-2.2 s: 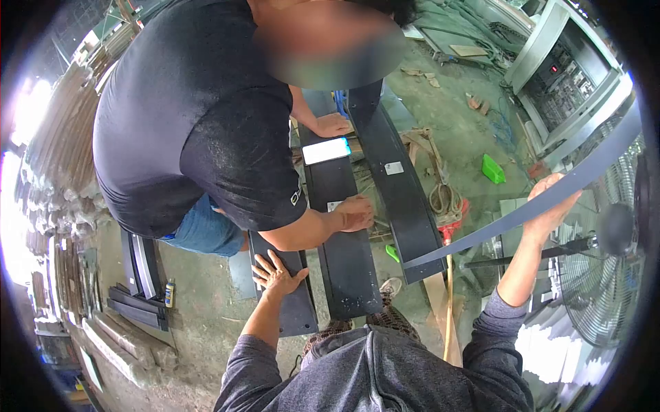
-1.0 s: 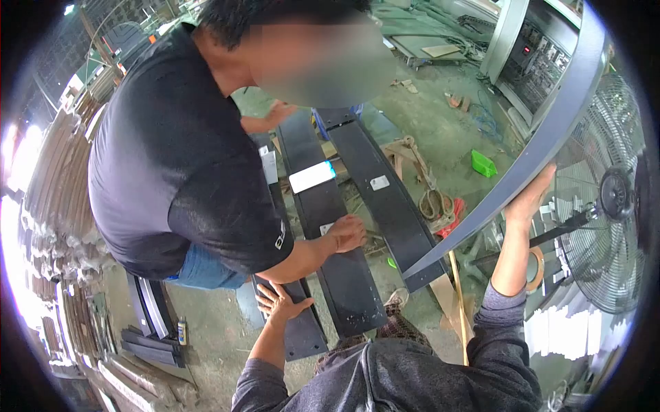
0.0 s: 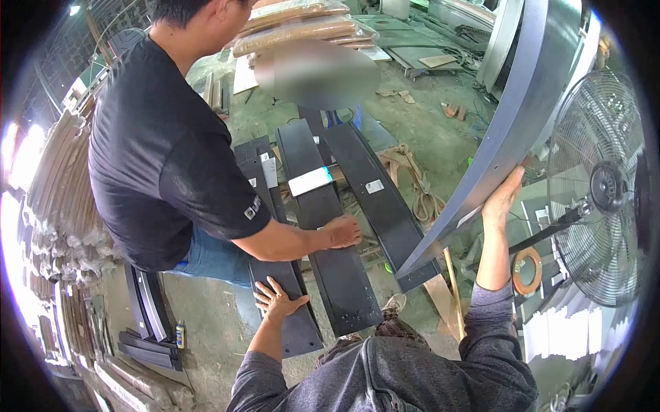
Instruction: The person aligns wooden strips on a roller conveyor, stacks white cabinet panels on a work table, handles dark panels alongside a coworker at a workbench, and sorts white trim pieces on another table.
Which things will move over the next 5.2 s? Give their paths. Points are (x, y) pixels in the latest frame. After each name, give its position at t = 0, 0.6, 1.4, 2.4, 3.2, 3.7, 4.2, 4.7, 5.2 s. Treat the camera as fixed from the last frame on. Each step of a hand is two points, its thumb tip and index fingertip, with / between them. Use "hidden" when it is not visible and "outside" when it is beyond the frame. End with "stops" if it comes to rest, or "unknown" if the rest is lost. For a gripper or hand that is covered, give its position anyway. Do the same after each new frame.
long dark panel: (507, 144) (501, 184) (496, 183) (514, 166) (508, 186) (506, 272) (513, 266) (516, 176) (467, 158)
right hand: (523, 168)/(501, 154) (531, 176)/(513, 160) (535, 173)/(510, 162) (530, 178)/(516, 158) (536, 186)/(514, 172) (537, 242)/(529, 242) (533, 238)/(521, 234) (518, 178)/(495, 184) (483, 144)/(471, 149)

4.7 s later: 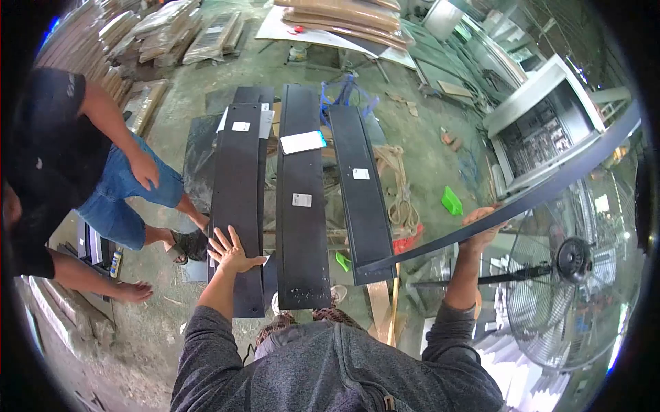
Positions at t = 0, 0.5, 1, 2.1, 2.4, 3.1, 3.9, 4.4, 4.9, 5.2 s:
long dark panel: (505, 214) (466, 183) (402, 213) (370, 193) (365, 191) (366, 188) (369, 204) stops
right hand: (506, 217)/(483, 215) (487, 177)/(472, 176) (437, 228)/(435, 243) (387, 181)/(392, 194) (375, 195)/(386, 190) (382, 281)/(410, 274) (387, 289)/(398, 293) (392, 363)/(396, 359) outside outside

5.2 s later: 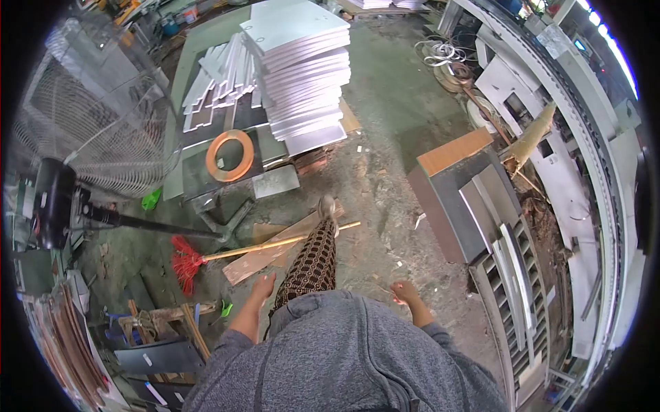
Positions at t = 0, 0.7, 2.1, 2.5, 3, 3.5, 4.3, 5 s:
left hand: (275, 271)/(266, 274) (341, 22)/(328, 13) outside outside/(293, 2) outside outside outside (251, 10)/(246, 14)
right hand: (390, 286)/(393, 289) (431, 157)/(430, 162) (423, 28)/(423, 30) outside outside outside outside (215, 61)/(210, 64)

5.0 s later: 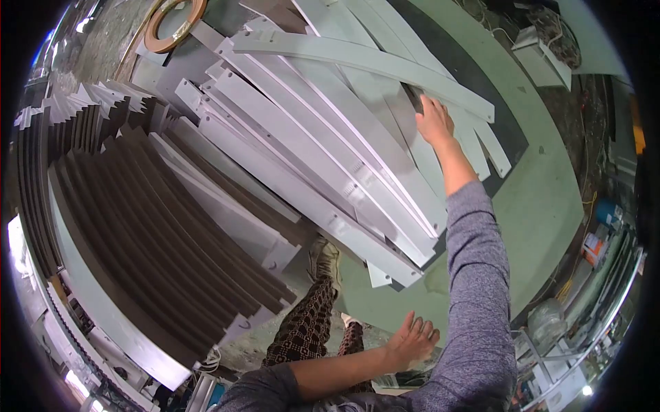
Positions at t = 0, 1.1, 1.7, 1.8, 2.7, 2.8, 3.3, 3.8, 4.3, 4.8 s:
white trim strip with label: (366, 59) (413, 195) (426, 328) (428, 332) (339, 235) (329, 227) (319, 215) (338, 264) (353, 257) (377, 274)
bundle of white trim strips: (356, 129) (356, 129) (356, 129) (356, 129) (356, 129) (356, 129) (356, 129) (356, 129) (353, 131) (390, 190)
left hand: (417, 353)/(432, 331) (435, 342)/(440, 314) (434, 326)/(426, 312) (438, 333)/(432, 320) (439, 337)/(429, 318) (435, 334)/(423, 315) (409, 318)/(389, 294) (374, 291)/(360, 275) (387, 290)/(376, 275) (404, 299)/(391, 281)
right hand: (422, 116)/(425, 98) (448, 262)/(465, 242) (424, 358)/(441, 351) (421, 360)/(439, 352) (364, 275)/(377, 256) (354, 263)/(365, 241) (344, 247)/(350, 216) (381, 336)/(398, 295) (385, 199)/(410, 165) (427, 281)/(446, 259)

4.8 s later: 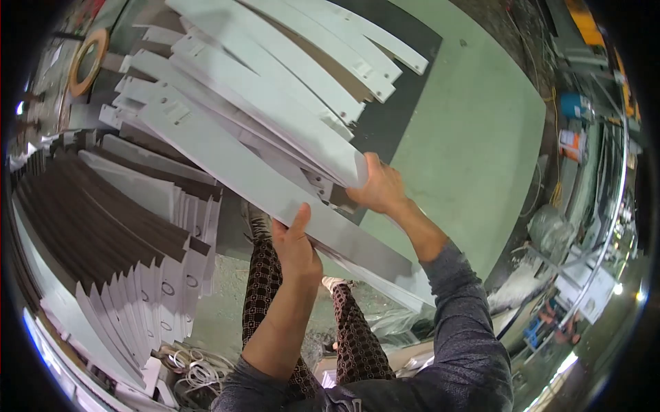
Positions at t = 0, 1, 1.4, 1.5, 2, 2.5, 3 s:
white trim strip with label: (273, 191) (416, 211) (418, 184) stops
bundle of white trim strips: (276, 111) (452, 215) (433, 202) (429, 202) (434, 196) (432, 187) (432, 187)
white trim strip with label: hidden (252, 113) (252, 113) (252, 113) (252, 113) (252, 113) (231, 114)
left hand: (308, 206)/(294, 194) (432, 232)/(427, 227) (421, 216)/(409, 214) (409, 214)/(399, 211) (395, 228)/(391, 225) (388, 216)/(389, 209) (365, 182)/(372, 165)
right hand: (354, 191)/(369, 160) (432, 304)/(450, 296) (413, 278)/(430, 273) (412, 271)/(430, 265) (410, 251)/(431, 246) (370, 179)/(390, 156) (280, 178)/(292, 138)

